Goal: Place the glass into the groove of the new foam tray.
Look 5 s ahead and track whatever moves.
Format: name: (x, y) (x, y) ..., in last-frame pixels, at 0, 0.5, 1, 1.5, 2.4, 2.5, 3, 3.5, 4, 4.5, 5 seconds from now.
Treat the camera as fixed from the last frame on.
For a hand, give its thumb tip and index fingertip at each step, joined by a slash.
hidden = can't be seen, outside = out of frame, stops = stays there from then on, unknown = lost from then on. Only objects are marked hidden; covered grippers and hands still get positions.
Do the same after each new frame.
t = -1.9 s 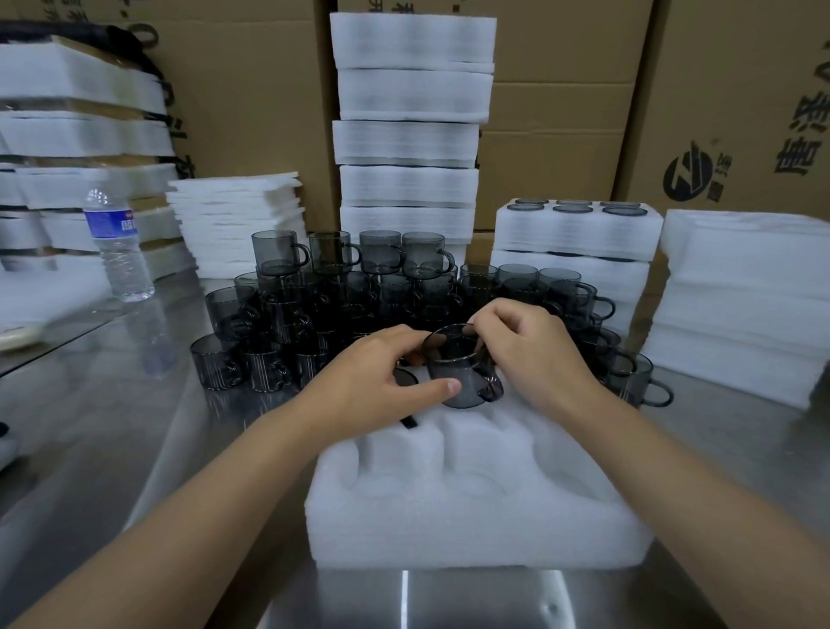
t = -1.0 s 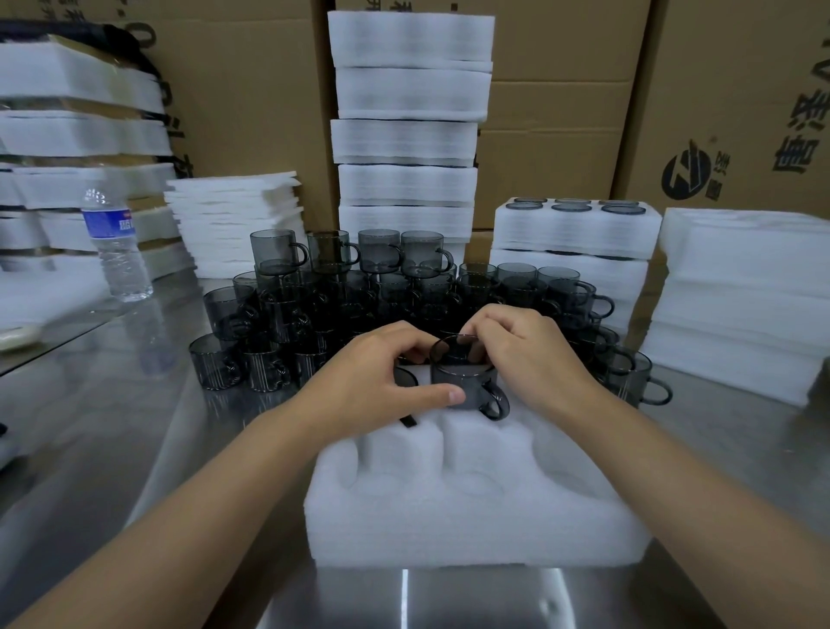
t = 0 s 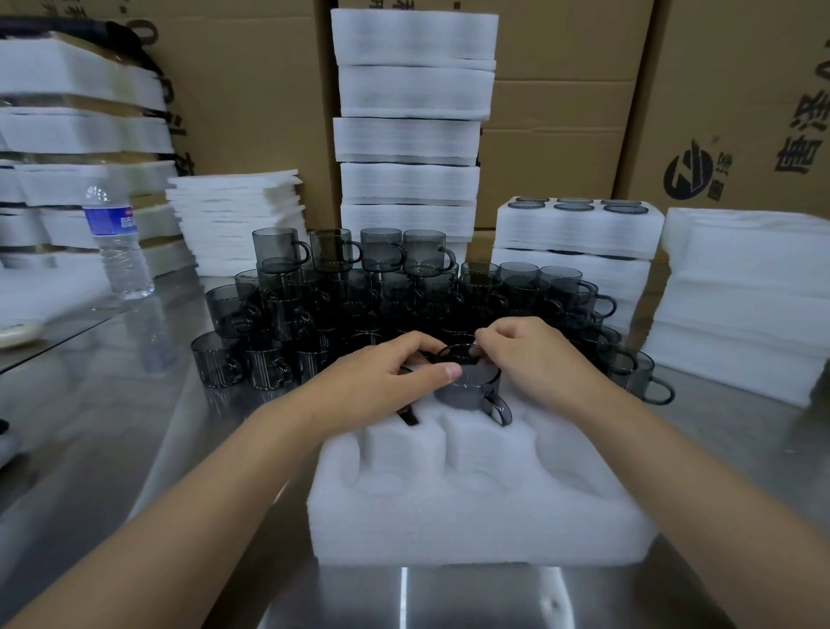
smoky gray glass mug: (292, 315) (292, 315) (292, 315) (292, 315) (292, 315) (292, 315) (287, 313) (389, 290) (455, 327) (453, 321) (445, 316)
left hand: (459, 365)/(461, 357) (459, 373)/(465, 362) (463, 371)/(464, 363) (460, 388)/(467, 364) (453, 375)/(449, 354) (434, 342)/(423, 322) (321, 326)/(291, 286) (415, 312)/(394, 261) (455, 375)/(460, 319) (443, 375)/(458, 322) (462, 394)/(426, 255)
right hand: (477, 329)/(466, 353) (469, 331)/(473, 364) (472, 339)/(473, 359) (471, 350)/(481, 364) (474, 350)/(474, 369) (476, 350)/(476, 371) (476, 350)/(476, 373) (476, 350)/(476, 374) (489, 290)/(473, 310) (463, 302)/(463, 316) (462, 300)/(459, 307)

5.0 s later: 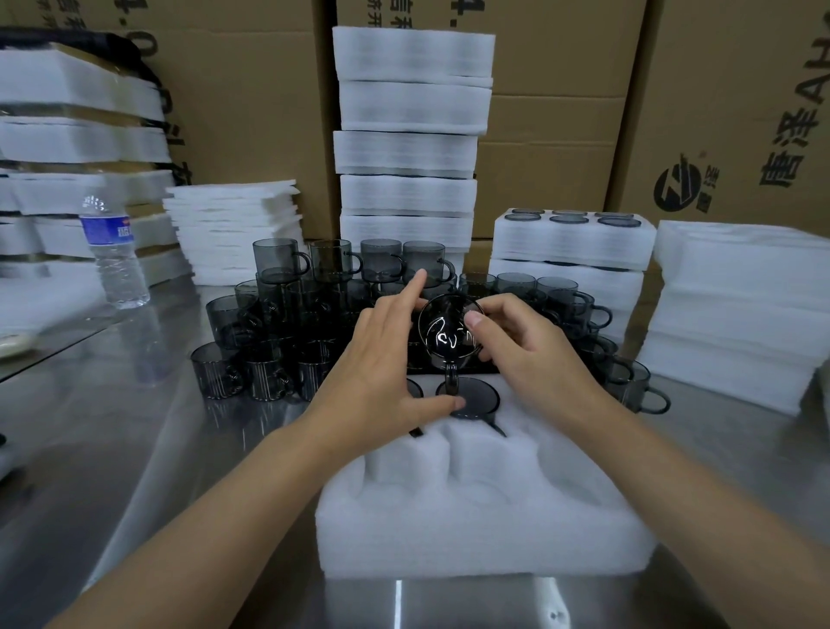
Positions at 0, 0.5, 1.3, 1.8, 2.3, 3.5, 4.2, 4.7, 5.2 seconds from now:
smoky gray glass mug: (450, 329) (443, 331) (441, 328) (443, 324) (533, 338) (536, 392) (527, 390) (531, 390) (540, 396)
left hand: (465, 405)/(430, 269) (468, 409)/(443, 293) (459, 398)/(437, 280) (469, 401)/(440, 284) (472, 397)/(449, 294) (449, 379)/(459, 337) (447, 384)/(455, 365) (446, 386)/(455, 373) (448, 386)/(453, 379)
right hand: (465, 312)/(462, 319) (471, 311)/(456, 319) (469, 312)/(452, 300) (427, 355)/(436, 290) (508, 345)/(504, 309) (474, 377)/(477, 386) (477, 385)/(486, 395) (479, 381)/(486, 390) (460, 312)/(472, 319)

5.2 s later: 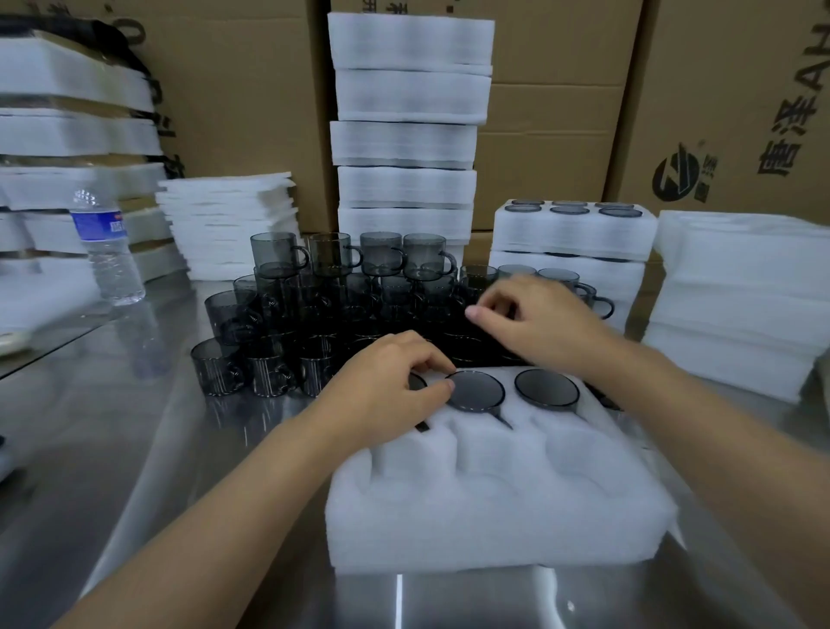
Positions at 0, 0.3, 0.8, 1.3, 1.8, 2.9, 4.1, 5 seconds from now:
smoky gray glass mug: (424, 255) (424, 255) (429, 255) (464, 267) (453, 316) (459, 316) (458, 330) (450, 331)
left hand: (453, 380)/(458, 373) (453, 379)/(460, 376) (452, 377)/(459, 375) (451, 377)/(460, 374) (449, 376)/(458, 367) (449, 372)/(453, 336) (444, 371)/(435, 316) (447, 373)/(437, 323)
right hand: (464, 305)/(475, 312) (444, 258)/(446, 215) (442, 251)/(448, 245) (479, 266)/(484, 263) (472, 329)/(472, 322) (472, 329)/(475, 330) (461, 359)/(462, 354) (461, 364)/(457, 354)

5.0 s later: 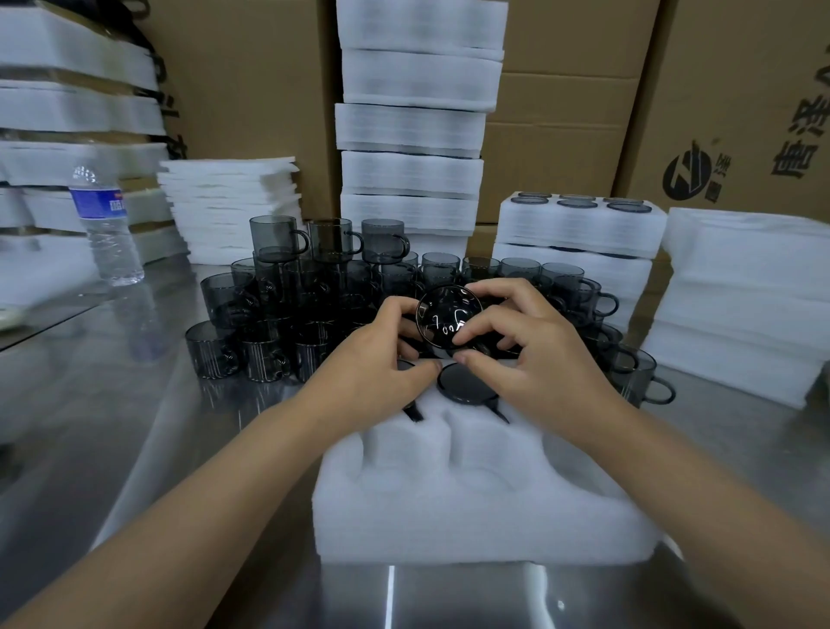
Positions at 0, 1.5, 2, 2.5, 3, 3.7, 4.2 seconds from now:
smoky gray glass mug: (449, 319) (442, 320) (446, 331) (394, 395) (386, 431) (386, 445) (387, 444)
left hand: (444, 363)/(436, 312) (461, 359)/(425, 295) (466, 371)/(432, 292) (385, 377)/(407, 381) (381, 365)/(409, 369) (360, 415)/(402, 347) (355, 443)/(398, 355)
right hand: (459, 354)/(455, 344) (481, 330)/(460, 295) (426, 343)/(461, 271) (398, 428)/(386, 308) (393, 456)/(354, 360) (386, 476)/(336, 404) (393, 389)/(386, 357)

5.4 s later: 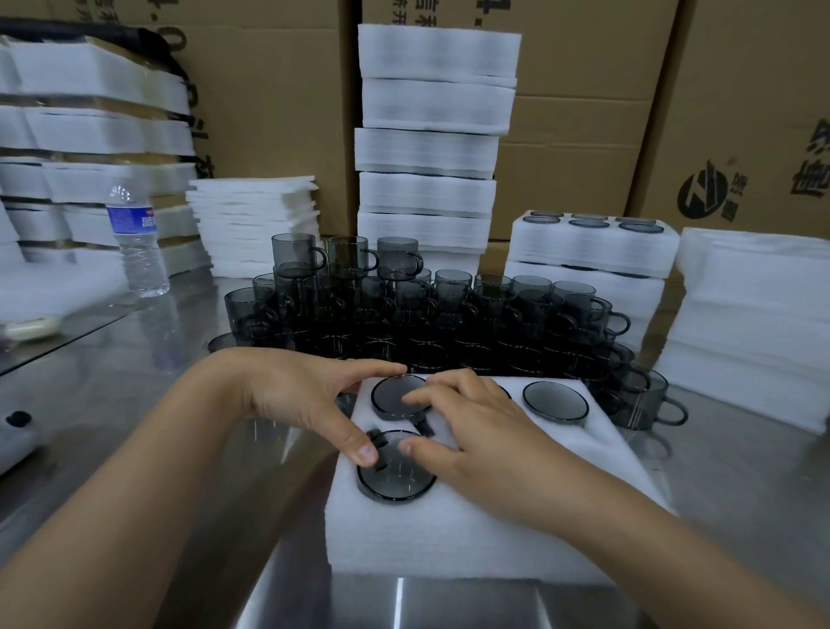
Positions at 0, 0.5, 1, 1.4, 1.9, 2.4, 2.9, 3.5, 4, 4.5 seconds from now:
smoky gray glass mug: (248, 311) (248, 311) (251, 310) (258, 312) (407, 291) (468, 328) (470, 329) (470, 332) stops
left hand: (372, 472)/(415, 369) (372, 339)/(376, 305) (292, 334)/(259, 294) (291, 331)/(271, 293) (423, 322)/(409, 274) (471, 377)/(475, 321) (477, 397)/(448, 278) (478, 398)/(451, 289) (479, 401)/(456, 299) (484, 403)/(459, 302)
right hand: (393, 430)/(391, 381) (394, 430)/(391, 390) (394, 429)/(391, 391) (396, 429)/(392, 392) (427, 359)/(423, 355) (488, 305)/(476, 319) (491, 328)/(479, 325) (490, 328)/(478, 324) stops

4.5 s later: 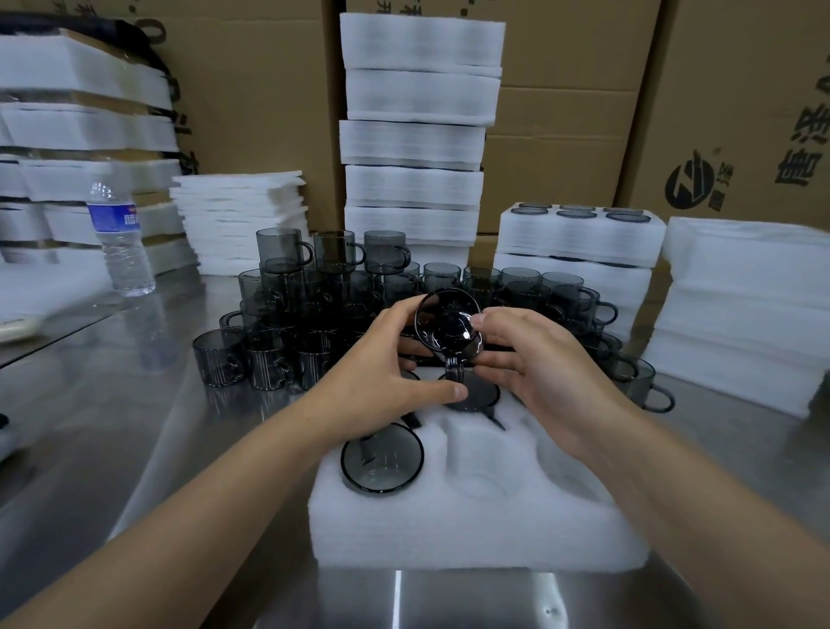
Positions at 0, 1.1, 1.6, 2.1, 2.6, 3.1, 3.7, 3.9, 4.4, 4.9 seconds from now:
smoky gray glass mug: (449, 324) (445, 340) (463, 386) (488, 439) (483, 447) (476, 456) (468, 474) (460, 477) hidden hidden
left hand: (471, 394)/(445, 293) (403, 303)/(434, 316) (411, 309)/(440, 311) (413, 310)/(444, 313) (420, 313)/(447, 316) (413, 316)/(435, 320) (397, 342)/(434, 330) (399, 341)/(436, 332) (403, 341)/(438, 332) (407, 344)/(440, 339)
right hand: (470, 318)/(467, 314) (436, 351)/(453, 294) (434, 384)/(423, 335) (479, 459)/(431, 407) (469, 497)/(436, 413) (427, 347)/(385, 354) (406, 422)/(391, 370) (404, 430)/(379, 379) (396, 437)/(381, 378) (397, 442)/(380, 380)

